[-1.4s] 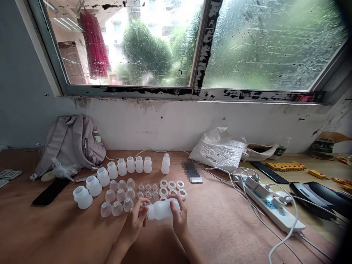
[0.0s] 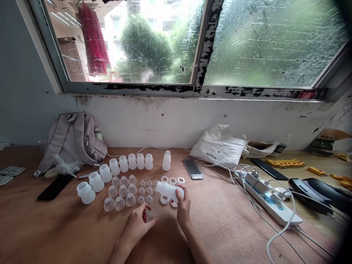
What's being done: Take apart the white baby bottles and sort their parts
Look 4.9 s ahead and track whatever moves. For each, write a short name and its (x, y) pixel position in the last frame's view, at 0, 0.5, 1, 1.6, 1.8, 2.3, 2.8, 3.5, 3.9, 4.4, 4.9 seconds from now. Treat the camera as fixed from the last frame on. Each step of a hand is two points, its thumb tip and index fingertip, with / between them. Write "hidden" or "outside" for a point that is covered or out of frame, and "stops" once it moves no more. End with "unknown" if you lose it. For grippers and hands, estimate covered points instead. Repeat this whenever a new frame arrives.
white baby bottle body: (170, 191) (169, 186) (157, 165) stops
white screw ring: (151, 216) (153, 219) (153, 219) (153, 219) (153, 219) (154, 217) (152, 207) (154, 208) (178, 200) (187, 203) (185, 201)
clear silicone nipple: (149, 216) (153, 219) (153, 219) (153, 219) (153, 219) (153, 216) (148, 208) (149, 208) (157, 203) hidden hidden
left hand: (156, 219)/(151, 212) (159, 181)/(159, 180) (158, 159)/(159, 160) (158, 157)/(158, 159) (159, 157)/(159, 154) (157, 216)/(157, 214) (149, 209)/(149, 203) (147, 206)/(148, 204) (157, 205)/(158, 203) (158, 200)/(160, 198) (158, 200)/(159, 197)
right hand: (177, 190)/(176, 187) (176, 187)/(176, 185) (174, 188)/(173, 183) (174, 187)/(172, 183) (174, 187)/(172, 183) (169, 191)/(167, 190) (157, 212)/(150, 203) (159, 207)/(152, 199) (175, 195)/(177, 194) (187, 204)/(190, 202) (186, 205)/(187, 201)

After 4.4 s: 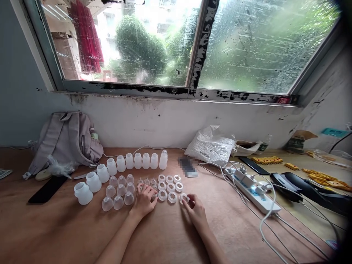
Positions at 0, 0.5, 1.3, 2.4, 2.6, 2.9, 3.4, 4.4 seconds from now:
white baby bottle body: (163, 163) (163, 163) (163, 163) (162, 162) (164, 161) (167, 158) (166, 190) (181, 183)
clear dome bottle cap: (164, 153) (164, 153) (164, 153) (164, 153) (165, 151) (166, 148) (150, 194) (146, 195)
white screw ring: (164, 156) (164, 156) (164, 156) (164, 156) (165, 155) (166, 152) (155, 192) (171, 181)
left hand: (156, 197)/(158, 195) (156, 198)/(157, 195) (156, 197)/(157, 193) (151, 196)/(154, 193) (151, 196)/(154, 193) (149, 195)/(151, 187) (153, 200)/(150, 186) (145, 191)/(145, 197)
right hand: (183, 200)/(186, 198) (183, 201)/(183, 197) (167, 207)/(164, 197) (165, 166)/(167, 162) unknown

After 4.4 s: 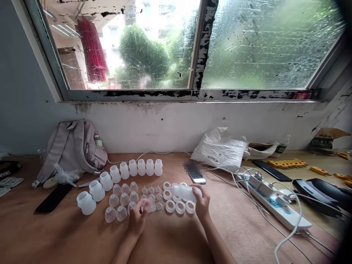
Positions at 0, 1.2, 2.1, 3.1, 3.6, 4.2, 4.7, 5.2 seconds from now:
white baby bottle body: (188, 193) (185, 194) (174, 210) (166, 208) (166, 208) (167, 210) (170, 212) (179, 176)
clear dome bottle cap: (150, 207) (104, 203) stops
white screw ring: (177, 191) (174, 193) (163, 215) (155, 220) (156, 222) (156, 221) (153, 216) (155, 216)
clear silicone nipple: (172, 189) (169, 191) hidden (149, 225) (150, 227) (150, 227) (152, 221) (154, 220)
left hand: (148, 202)/(148, 208) (102, 203)/(102, 197) (168, 224)/(166, 219) (152, 200)/(159, 231) (152, 200)/(159, 232) (155, 202)/(162, 228) (149, 199)/(158, 215) (155, 207)/(159, 209)
right hand: (192, 188)/(189, 189) (187, 190)/(186, 188) (176, 200)/(175, 204) (175, 196)/(169, 192) (171, 203)/(167, 195) (171, 206)/(172, 200) (171, 224)/(163, 205) (173, 180)/(176, 175)

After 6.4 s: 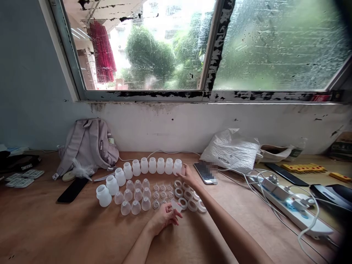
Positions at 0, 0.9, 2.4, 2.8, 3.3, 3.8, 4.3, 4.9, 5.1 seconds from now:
white screw ring: (175, 208) (179, 211) (181, 213) (191, 196) (204, 189) (207, 193) stops
clear silicone nipple: (173, 212) hidden (180, 216) (183, 216) (181, 216) (163, 180) (159, 180) (155, 181) (155, 181)
left hand: (177, 209)/(180, 206) (181, 211)/(183, 213) (178, 208)/(182, 214) (181, 212)/(181, 212) (181, 212)/(182, 212) (165, 182)/(163, 179) unknown
right hand: (178, 172)/(181, 165) (179, 206)/(180, 213) (183, 202)/(181, 210) (192, 195)/(186, 190) (201, 188)/(205, 190) (204, 190)/(205, 189) (206, 190)/(205, 188) (208, 190)/(206, 187) (211, 191)/(208, 186)

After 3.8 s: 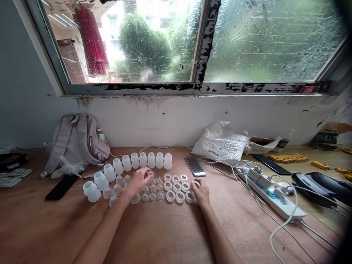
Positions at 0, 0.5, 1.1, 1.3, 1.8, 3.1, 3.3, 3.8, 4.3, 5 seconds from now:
clear silicone nipple: (160, 196) (160, 196) (160, 196) (160, 196) (160, 196) (156, 206) (156, 202) (157, 206) (159, 204) (166, 194)
white screw ring: (171, 196) (171, 196) (171, 196) (171, 196) (170, 197) (158, 205) (158, 200) (158, 206) (160, 204) (168, 194)
right hand: (192, 182)/(194, 181) (194, 182)/(194, 181) (196, 182)/(194, 179) (198, 183)/(196, 179) (169, 210)/(164, 207) (161, 205)/(158, 205) (165, 200)/(160, 195) (161, 204)/(159, 204) (161, 197)/(162, 200) (169, 191)/(168, 190)

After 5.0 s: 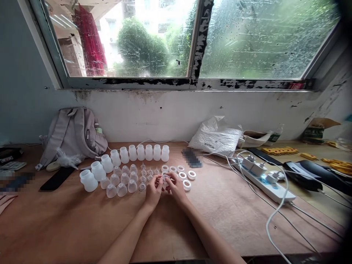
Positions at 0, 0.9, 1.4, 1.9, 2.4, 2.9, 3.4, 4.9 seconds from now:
clear silicone nipple: (163, 183) (163, 183) (163, 182) (164, 182) (166, 181) (167, 182) (168, 182) (144, 173)
white screw ring: (165, 182) (165, 183) (165, 182) (165, 182) (167, 181) (168, 181) (169, 182) (146, 171)
left hand: (162, 179)/(163, 178) (163, 181)/(161, 178) (162, 183)/(161, 178) (163, 183)/(161, 178) (166, 187)/(166, 179) (167, 187)/(167, 179) (167, 189)/(167, 180) (146, 176)/(145, 172)
right hand: (166, 177)/(165, 177) (164, 177)/(165, 180) (163, 181)/(164, 178) (164, 182)/(165, 179) (167, 179)/(170, 180) (168, 179)/(171, 181) (168, 181)/(172, 180) (163, 158)/(167, 155)

